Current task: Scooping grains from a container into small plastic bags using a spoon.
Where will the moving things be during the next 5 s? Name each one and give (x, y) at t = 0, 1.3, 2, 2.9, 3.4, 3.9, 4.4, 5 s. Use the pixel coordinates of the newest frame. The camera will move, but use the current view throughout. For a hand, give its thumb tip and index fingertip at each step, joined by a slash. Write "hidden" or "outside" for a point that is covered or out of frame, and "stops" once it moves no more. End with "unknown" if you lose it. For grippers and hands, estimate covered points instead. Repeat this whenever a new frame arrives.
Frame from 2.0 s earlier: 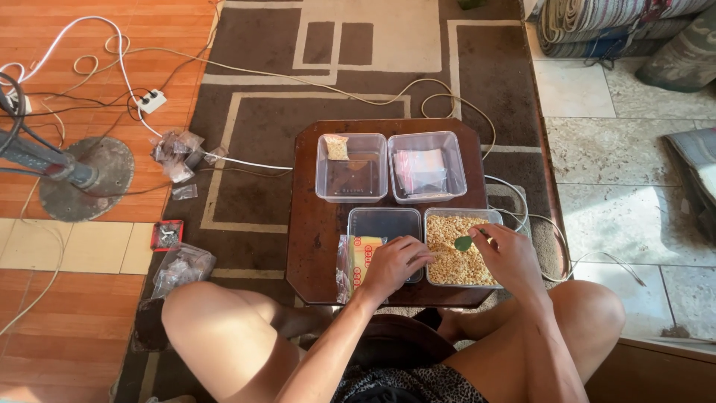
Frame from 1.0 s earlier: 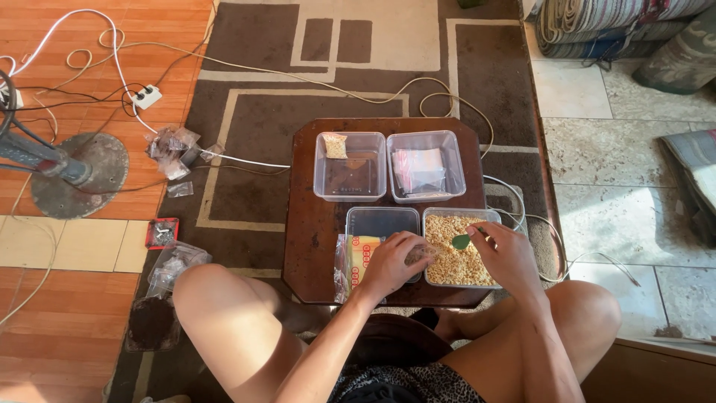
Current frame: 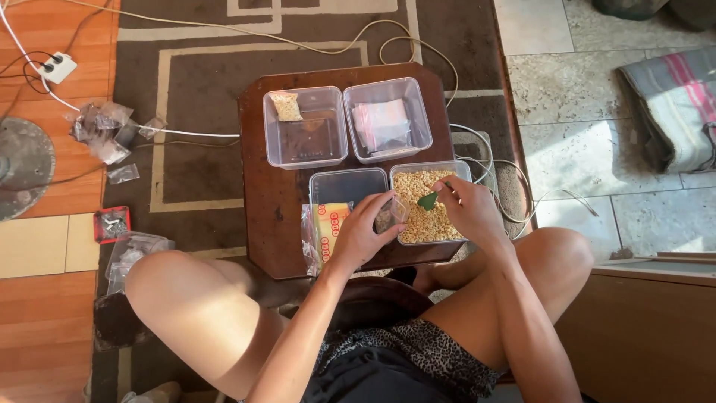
left hand: (405, 230)/(395, 193) (402, 229)/(392, 193) (399, 232)/(391, 194) (395, 314)/(398, 311) (390, 309)/(389, 301) (373, 286)/(360, 273) stops
right hand: (439, 186)/(435, 192) (450, 178)/(442, 182) (450, 187)/(445, 194) (463, 172)/(452, 188) (446, 180)/(434, 186) (444, 182)/(441, 189) (467, 169)/(450, 185) (456, 182)/(449, 188)

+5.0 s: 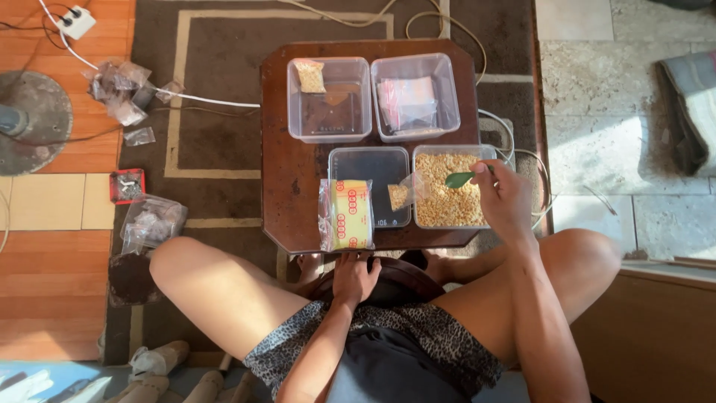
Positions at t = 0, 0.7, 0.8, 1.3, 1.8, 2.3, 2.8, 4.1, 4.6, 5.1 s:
green plastic spoon: (467, 177) (466, 187) (463, 186) (459, 174) (464, 188) (446, 180) (458, 189) (452, 191) (464, 190) (446, 180)
left hand: (379, 260)/(370, 254) (379, 259)/(369, 257) (381, 259)/(370, 256) (379, 257)/(368, 257) (342, 287)/(343, 274) (301, 304)/(307, 293) (290, 300)/(280, 277) (280, 286)/(276, 264) stops
right hand: (479, 163)/(471, 169) (489, 171)/(472, 181) (488, 172)/(471, 181) (475, 175)/(468, 174) (487, 178)/(473, 182) (468, 175)/(455, 176) (472, 180)/(469, 192) (466, 189)/(460, 187) (493, 180)/(470, 193) (471, 175)/(462, 182)

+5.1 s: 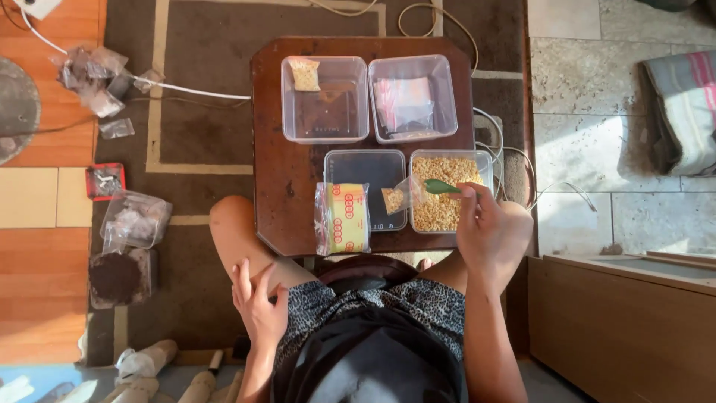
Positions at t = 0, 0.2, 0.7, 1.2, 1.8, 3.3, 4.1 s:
green plastic spoon: (447, 188) (454, 188) (458, 199) (465, 198) (460, 193) (458, 202) (458, 202)
small clear plastic bag partly filled with grains: (399, 197) (399, 197) (399, 197) (399, 197) (399, 197) (410, 217) (418, 211)
left hand: (279, 287)/(276, 266) (277, 288)/(274, 267) (278, 289)/(275, 271) (278, 289)/(276, 274) (290, 285)/(295, 273) (421, 231)/(423, 201) (411, 223)/(412, 199)
right hand: (473, 185)/(463, 191) (477, 193)/(469, 192) (482, 192)/(463, 203) (494, 189)/(467, 203) (478, 192)/(471, 193) (416, 219)/(412, 209) (439, 200)/(434, 201)

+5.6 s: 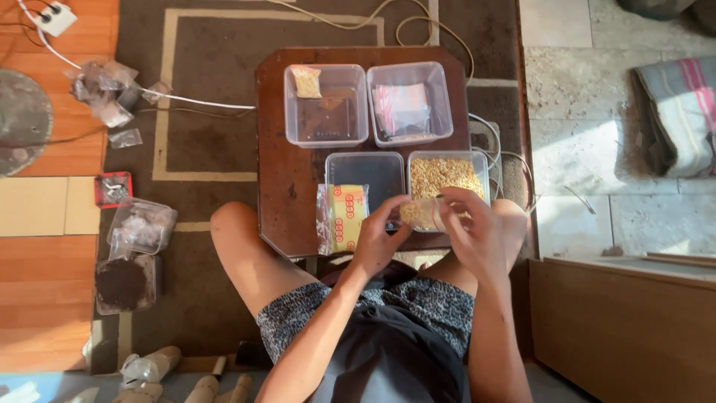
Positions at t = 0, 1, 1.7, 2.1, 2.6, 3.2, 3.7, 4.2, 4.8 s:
small clear plastic bag partly filled with grains: (420, 213) (421, 216) (421, 229) (418, 228) (422, 230) (424, 227) (425, 224) (418, 219) (407, 204)
left hand: (416, 226)/(411, 196) (419, 229)/(416, 205) (415, 243)/(415, 222) (419, 248)/(412, 224) (420, 253)/(414, 227) (422, 255)/(413, 228) (420, 244)/(417, 216) (420, 231)/(419, 206) (416, 217)/(409, 192)
right hand: (443, 205)/(441, 193) (444, 206)/(437, 197) (403, 240)/(407, 212) (411, 268)/(414, 191) (406, 230)/(411, 211) (405, 225)/(411, 203) (405, 222)/(408, 202) (397, 223)/(404, 199) (478, 204)/(485, 190)

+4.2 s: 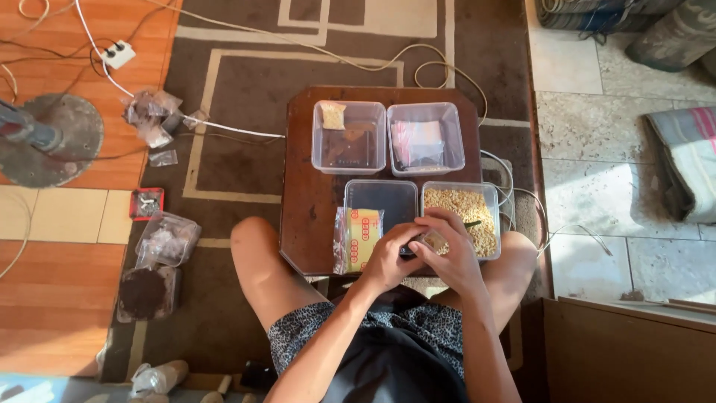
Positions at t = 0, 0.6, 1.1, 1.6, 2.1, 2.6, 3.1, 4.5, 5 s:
small clear plastic bag partly filled with grains: (430, 242) (420, 227) stops
left hand: (431, 255)/(431, 230) (428, 241)/(422, 217) (421, 246)/(418, 214) (379, 259)/(382, 245) (286, 264)/(287, 257) (243, 307)/(245, 306) (256, 320)/(258, 318) (267, 335)/(266, 332) (269, 341)/(270, 346)
right hand: (409, 243)/(417, 221) (488, 231)/(494, 218) (473, 219)/(473, 222) (494, 222)/(479, 231) (477, 230)/(468, 226) (476, 223)/(469, 229) (497, 226)/(478, 228) (490, 221)/(482, 234) (473, 226)/(464, 223)

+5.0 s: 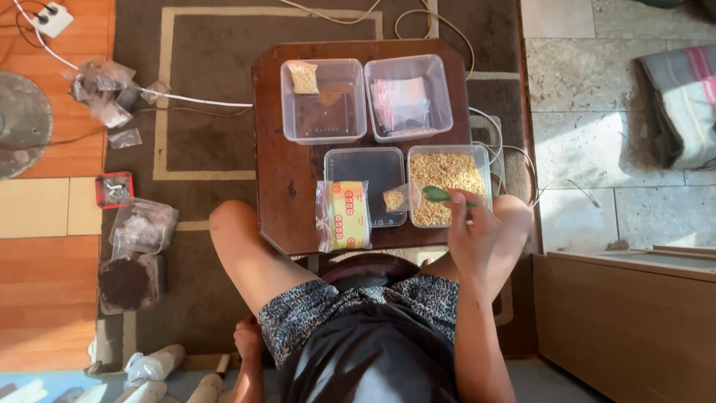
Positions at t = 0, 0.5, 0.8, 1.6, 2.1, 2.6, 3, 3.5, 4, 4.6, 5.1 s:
green plastic spoon: (446, 197) (458, 192) (457, 197) (459, 196) (464, 199) (445, 196) (457, 194) (461, 197) (455, 196) (455, 202) (460, 196)
left hand: (259, 320)/(261, 324) (262, 321)/(261, 323) (255, 318)/(254, 317) (256, 314)/(255, 315) (255, 314)/(255, 316) (249, 314)/(259, 324) (255, 312)/(252, 314) (256, 314)/(258, 316) (248, 308)/(252, 307) (251, 309)/(253, 309) (246, 304)/(253, 313)
right hand: (458, 195)/(449, 191) (470, 190)/(459, 193) (474, 192)/(459, 200) (472, 196)/(462, 193) (483, 193)/(464, 199) (455, 197)/(447, 189) (467, 187)/(463, 194) (485, 191)/(459, 200) (466, 197)/(459, 192) (474, 194)/(456, 208) (481, 188)/(458, 209)

